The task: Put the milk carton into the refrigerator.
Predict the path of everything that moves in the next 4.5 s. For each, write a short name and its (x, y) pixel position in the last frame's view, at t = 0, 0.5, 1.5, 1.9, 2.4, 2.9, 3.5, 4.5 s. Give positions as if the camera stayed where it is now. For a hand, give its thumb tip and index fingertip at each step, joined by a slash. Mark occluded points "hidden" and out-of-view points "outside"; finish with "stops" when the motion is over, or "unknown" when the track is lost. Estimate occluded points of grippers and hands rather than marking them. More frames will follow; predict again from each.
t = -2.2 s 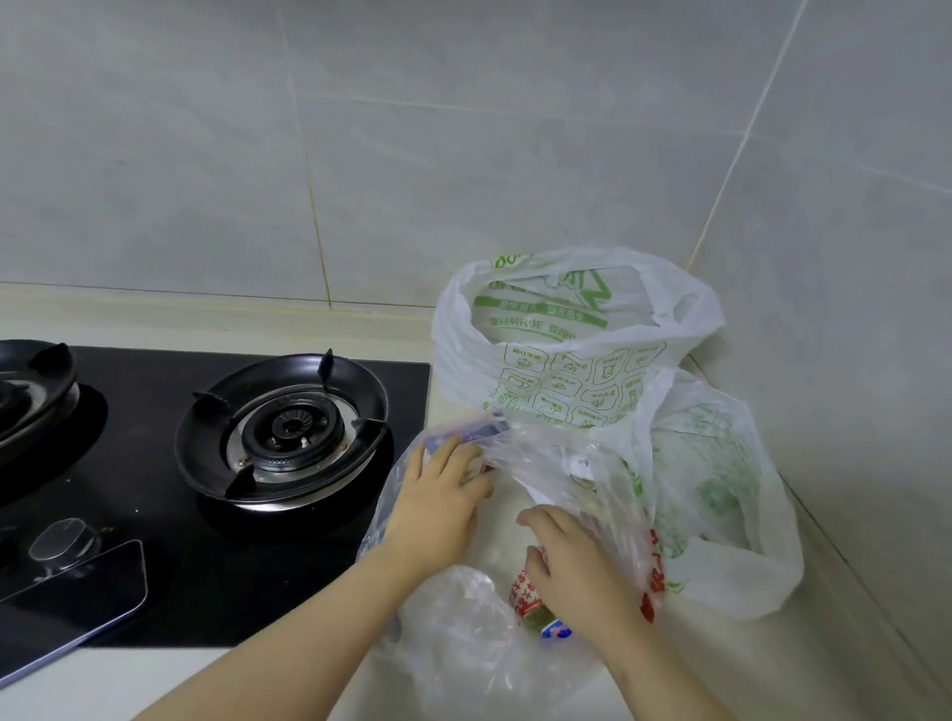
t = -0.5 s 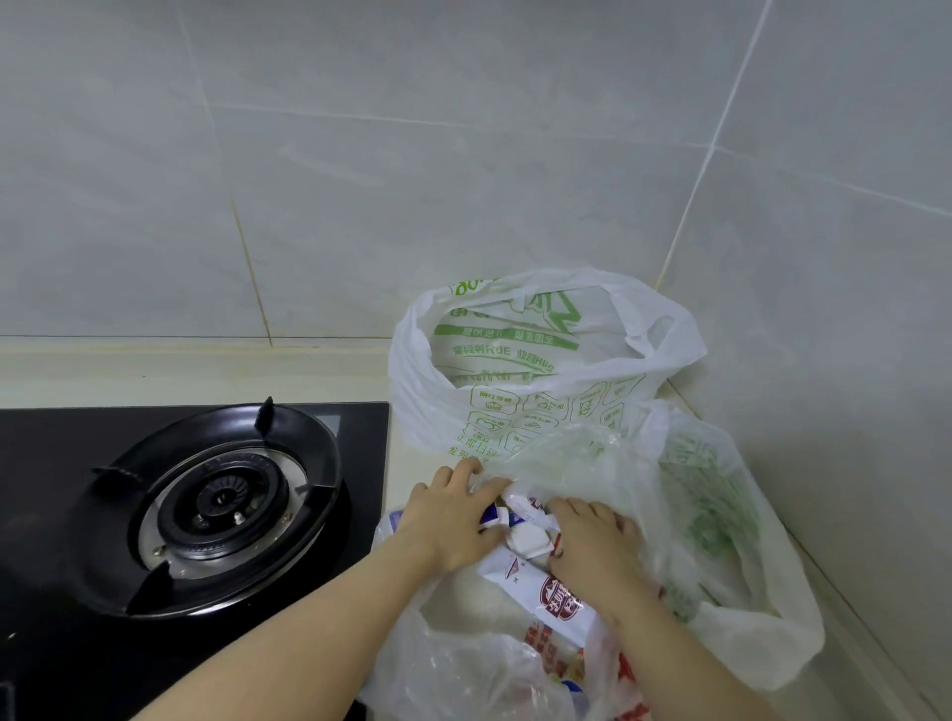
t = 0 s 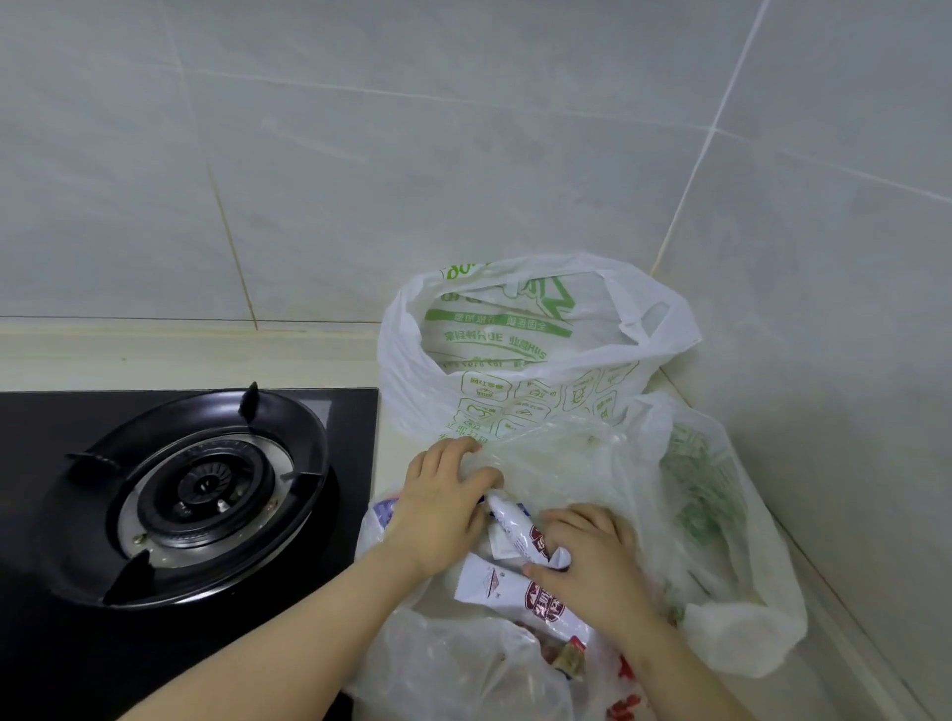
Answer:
long white snack sachet: (518, 598) (523, 604) (454, 579) (417, 698) outside hidden hidden hidden
long white snack sachet: (522, 531) (557, 538) (555, 545) (502, 612) outside hidden hidden hidden
clear plastic bag with red print: (509, 580) (513, 610) (520, 649) (520, 649) (520, 649) hidden hidden hidden
left hand: (478, 507)/(492, 485) (499, 612)/(498, 550) (395, 468)/(390, 475) (289, 550)/(285, 566) unknown
right hand: (523, 568)/(539, 555) (560, 542)/(557, 511) (585, 532)/(592, 577) (530, 581)/(553, 651) outside unknown

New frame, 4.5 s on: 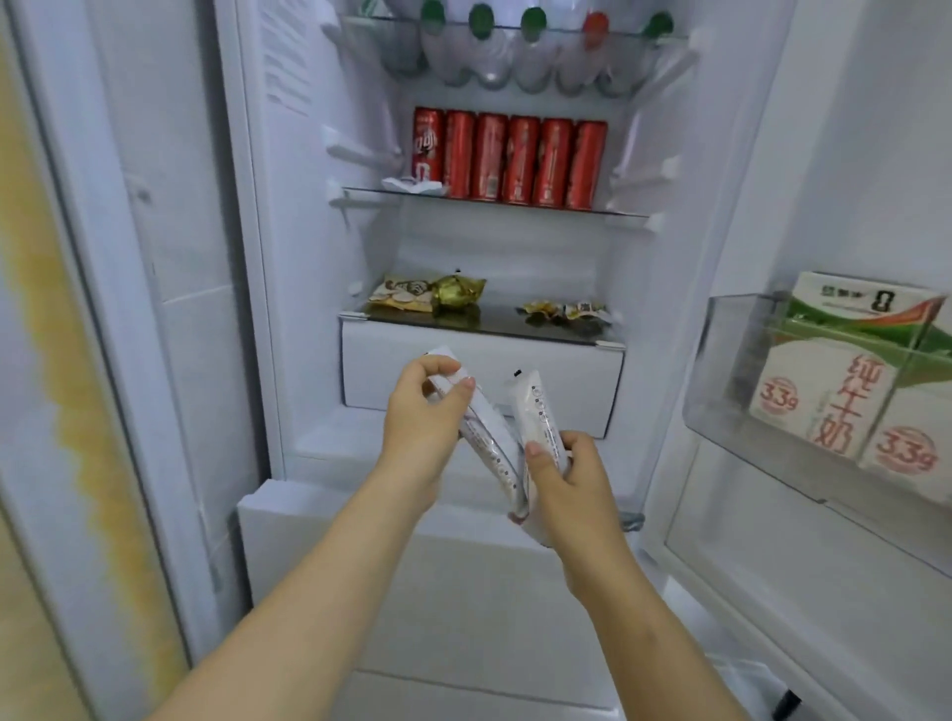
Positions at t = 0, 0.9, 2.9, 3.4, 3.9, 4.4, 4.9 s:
long white snack sachet: (479, 427) (437, 169) (449, 188) (450, 189) (441, 188) stops
long white snack sachet: (540, 439) (488, 178) (486, 201) (477, 200) (468, 195) stops
left hand: (471, 376)/(470, 356) (459, 181)/(459, 146) (458, 184)/(466, 188) (452, 193)/(457, 197) (445, 181)/(445, 189) (454, 164)/(458, 162) (492, 286)/(499, 288)
right hand: (535, 434)/(539, 436) (487, 186)/(488, 187) (487, 187)/(483, 192) (477, 185)/(474, 193) (480, 184)/(478, 187) (481, 165)/(480, 150) (524, 294)/(534, 284)

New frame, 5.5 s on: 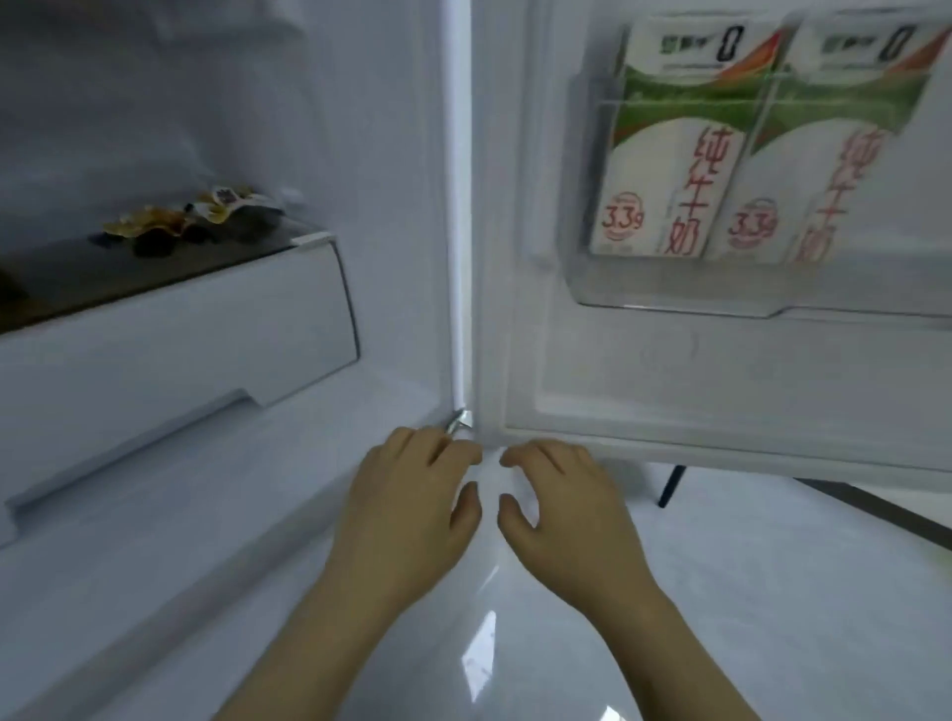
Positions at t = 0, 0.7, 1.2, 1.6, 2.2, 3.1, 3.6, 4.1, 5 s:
left hand: (469, 483)/(470, 472) outside unknown
right hand: (502, 498)/(495, 474) outside unknown

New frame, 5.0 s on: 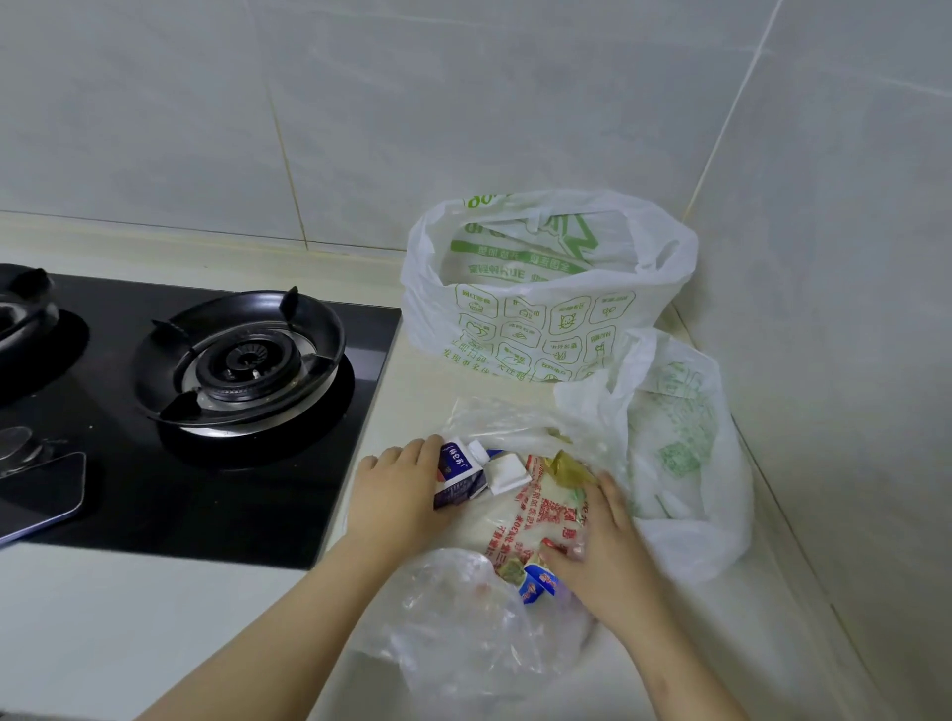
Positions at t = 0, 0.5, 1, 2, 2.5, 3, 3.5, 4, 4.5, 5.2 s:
blue and white milk carton: (449, 474) (465, 472) (454, 463) (398, 410) (152, 491) hidden hidden hidden hidden hidden
gold foil snack packet: (568, 471) (567, 473) (541, 473) (518, 444) (313, 474) outside hidden hidden hidden hidden
left hand: (462, 505)/(436, 457) (482, 497)/(452, 445) (474, 480)/(443, 448) (429, 399)/(383, 369) (175, 494)/(101, 447) unknown
right hand: (538, 540)/(581, 467) (573, 505)/(585, 453) (569, 483)/(555, 477) (558, 401)/(545, 421) (350, 413)/(323, 442) outside unknown

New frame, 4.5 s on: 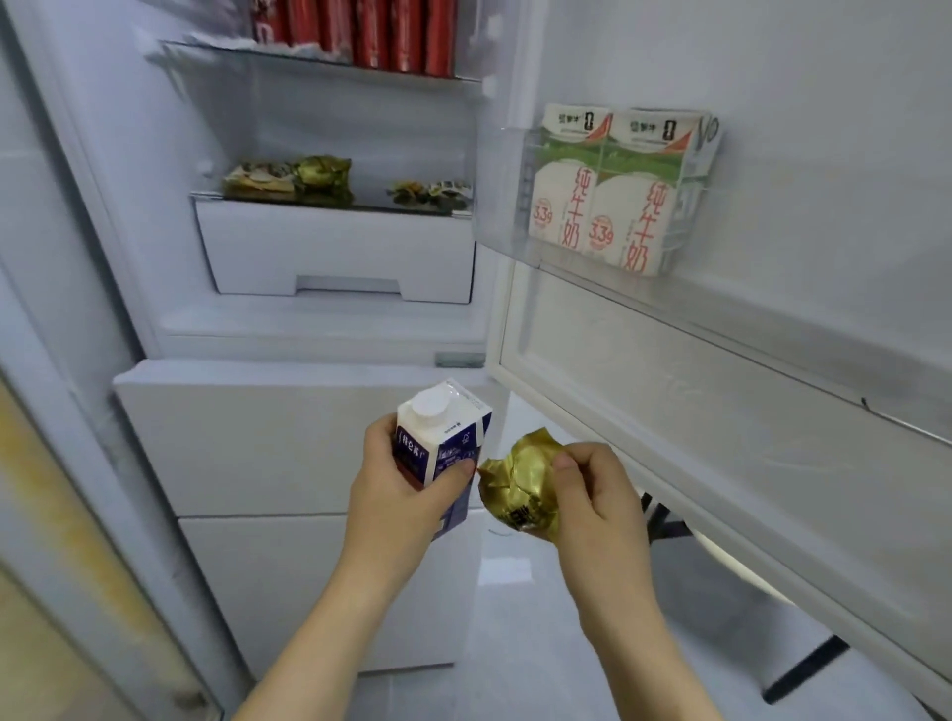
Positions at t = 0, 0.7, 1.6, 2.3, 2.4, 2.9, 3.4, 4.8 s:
blue and white milk carton: (442, 453) (425, 251) outside (746, 152) (736, 174) (730, 199) (725, 208) (725, 208)
gold foil snack packet: (524, 485) (513, 291) outside (924, 142) (924, 144) (922, 129) outside (312, 172)
left hand: (466, 463)/(425, 419) (472, 269)/(422, 213) outside (812, 149)/(793, 32) (795, 185)/(776, 68) (772, 208)/(738, 96) outside (289, 173)/(301, 165)
right hand: (560, 455)/(544, 470) (549, 260)/(520, 274) outside outside outside outside outside (300, 181)/(308, 172)

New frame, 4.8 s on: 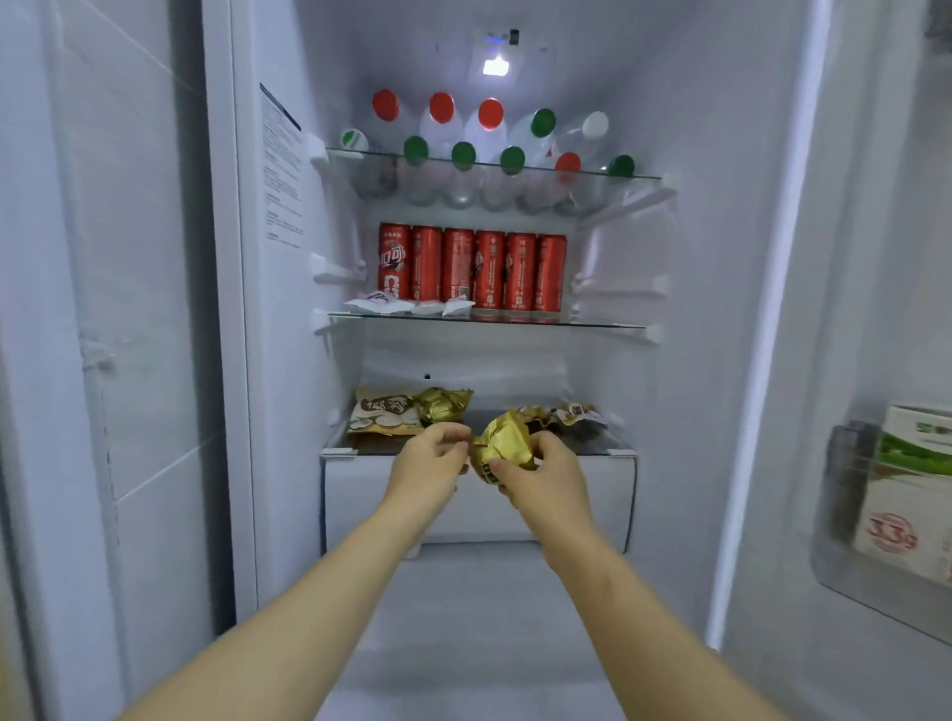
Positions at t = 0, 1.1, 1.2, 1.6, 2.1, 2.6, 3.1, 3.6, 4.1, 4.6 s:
gold foil snack packet: (503, 446) (475, 398) (476, 398) (488, 406) (488, 406) hidden hidden hidden hidden hidden
left hand: (460, 439)/(472, 428) (460, 418)/(454, 382) (462, 417)/(455, 383) (471, 420)/(468, 386) (578, 602)/(583, 556) outside unknown
right hand: (489, 457)/(500, 448) (471, 410)/(478, 398) (469, 410)/(481, 394) (493, 426)/(498, 401) (603, 620)/(612, 570) outside unknown

